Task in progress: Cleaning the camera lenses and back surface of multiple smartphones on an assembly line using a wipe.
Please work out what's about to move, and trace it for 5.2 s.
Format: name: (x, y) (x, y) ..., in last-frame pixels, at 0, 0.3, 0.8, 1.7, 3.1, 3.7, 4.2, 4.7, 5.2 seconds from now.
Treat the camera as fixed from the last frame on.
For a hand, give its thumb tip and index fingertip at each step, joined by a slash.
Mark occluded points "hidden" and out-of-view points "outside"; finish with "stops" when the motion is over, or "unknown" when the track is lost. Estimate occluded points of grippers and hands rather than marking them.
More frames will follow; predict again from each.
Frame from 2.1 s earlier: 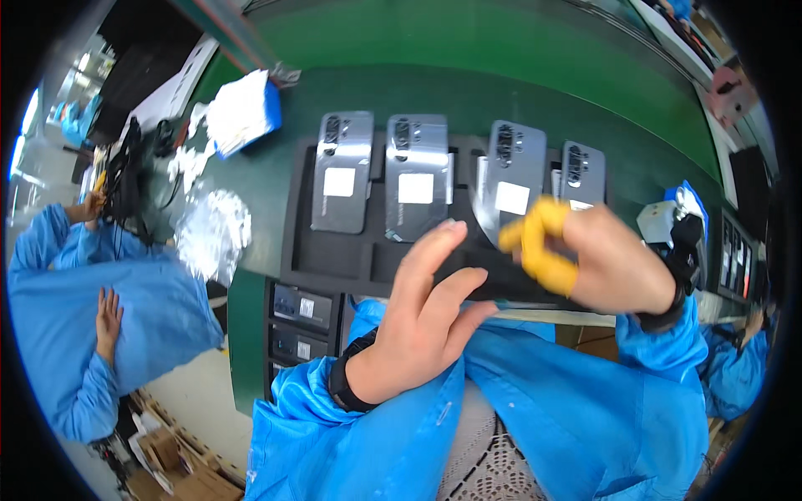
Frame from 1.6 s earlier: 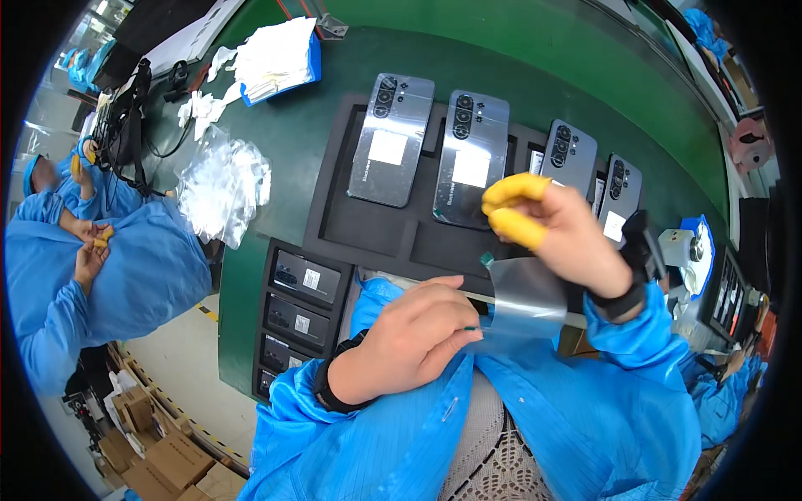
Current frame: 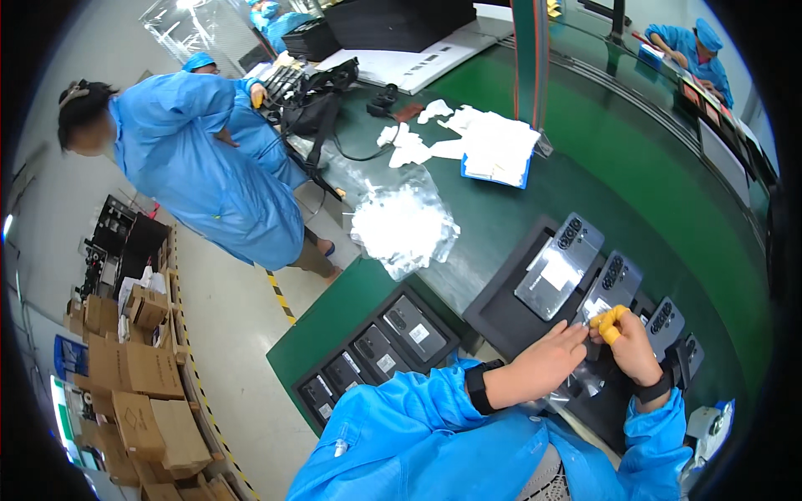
clear plastic film bunch: (579, 382) (584, 381) (566, 389) (519, 404) (539, 342) (532, 347) (544, 332) (532, 347) (481, 367)
clear protective film: (606, 298) (673, 253) (602, 347) hidden hidden hidden hidden hidden hidden
clear protective film: (558, 267) (558, 267) (558, 267) (558, 267) (563, 256) (561, 261) (602, 206) hidden hidden
left hand: (567, 365)/(573, 355) (572, 365)/(574, 357) (575, 359)/(578, 358) (515, 382)/(514, 377) (525, 327)/(524, 323) (523, 326)/(526, 320) (523, 327)/(518, 325) (517, 329)/(520, 324) (461, 351)/(460, 334)
right hand: (602, 324)/(597, 325) (703, 226)/(697, 222) (627, 334)/(628, 328) (533, 310)/(535, 293) (548, 283)/(556, 268) (538, 307)/(542, 295) (634, 201)/(630, 194) (593, 297)/(594, 284) (582, 382)/(582, 349)

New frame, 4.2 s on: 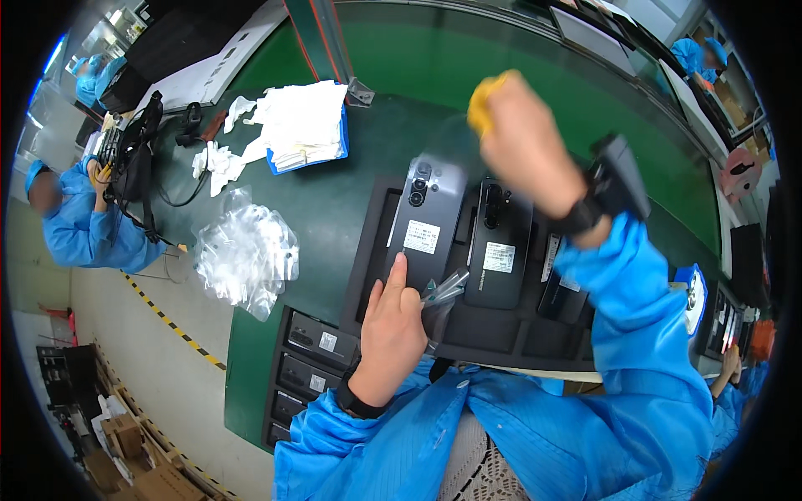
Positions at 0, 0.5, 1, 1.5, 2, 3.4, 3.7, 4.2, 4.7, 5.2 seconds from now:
clear plastic film bunch: (442, 301) (433, 330) (391, 372) (379, 390) (632, 380) hidden hidden hidden hidden hidden
left hand: (417, 305)/(410, 307) (407, 318)/(406, 313) (362, 365)/(350, 350) (344, 407)/(327, 402) (453, 385)/(452, 380) (403, 390)/(396, 396) (402, 388)/(397, 394) (399, 407)/(394, 410) unknown
right hand: (490, 119)/(482, 112) (476, 259)/(471, 244) (506, 354)/(491, 312) (452, 432)/(445, 356) (632, 399)/(637, 374) (574, 361)/(569, 362) (571, 361)/(566, 363) (563, 409)/(554, 401) (574, 394)/(567, 377) (571, 388)/(566, 370)

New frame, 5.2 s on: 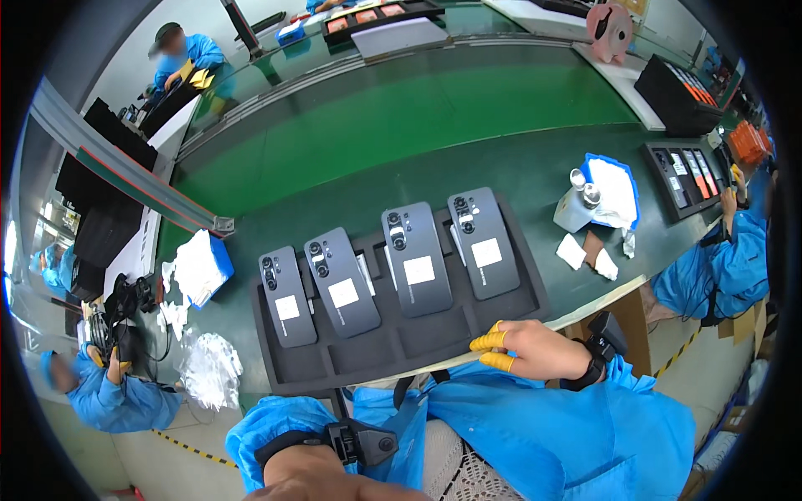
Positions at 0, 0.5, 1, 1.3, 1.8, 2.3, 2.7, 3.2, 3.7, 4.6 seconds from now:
white cleaning wipe: (570, 252) (570, 252) (570, 252) (570, 252) (570, 252) (570, 252) (570, 247) (591, 195) (544, 200) (466, 200)
white folded wipe: (606, 264) (606, 264) (606, 264) (606, 264) (603, 267) (590, 251) (596, 248) stops
right hand: (486, 362)/(477, 348) (507, 296)/(502, 276) (508, 283)/(517, 242) (506, 286)/(510, 256) (613, 283)/(614, 269) (598, 266)/(598, 250) (582, 267)/(578, 255) (610, 213)/(601, 192) (568, 223)/(555, 203) (478, 213)/(477, 208)

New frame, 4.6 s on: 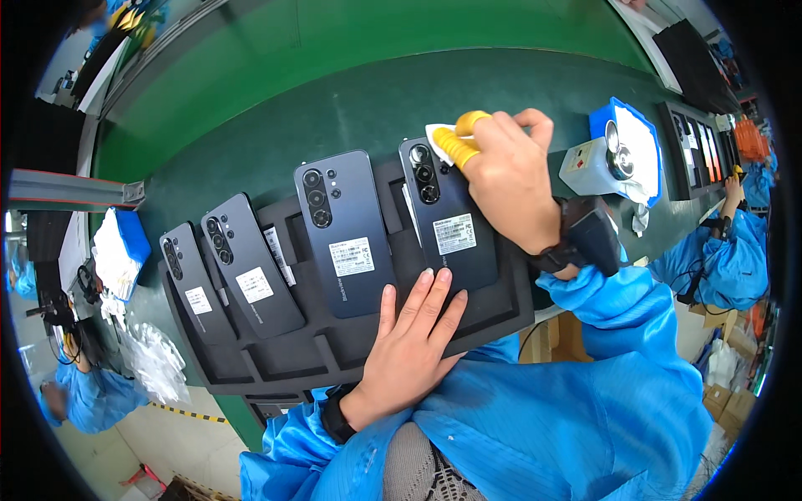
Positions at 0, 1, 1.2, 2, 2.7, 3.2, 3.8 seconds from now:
white cleaning wipe: (439, 140) (428, 152) (421, 158) (421, 170) (433, 145) (439, 188) (437, 192)
right hand: (456, 159)/(455, 151) (449, 162)/(448, 154) (440, 173)/(438, 167) (449, 188)/(427, 174) (451, 173)/(455, 175) (465, 198)/(447, 186) (473, 200)/(440, 188)

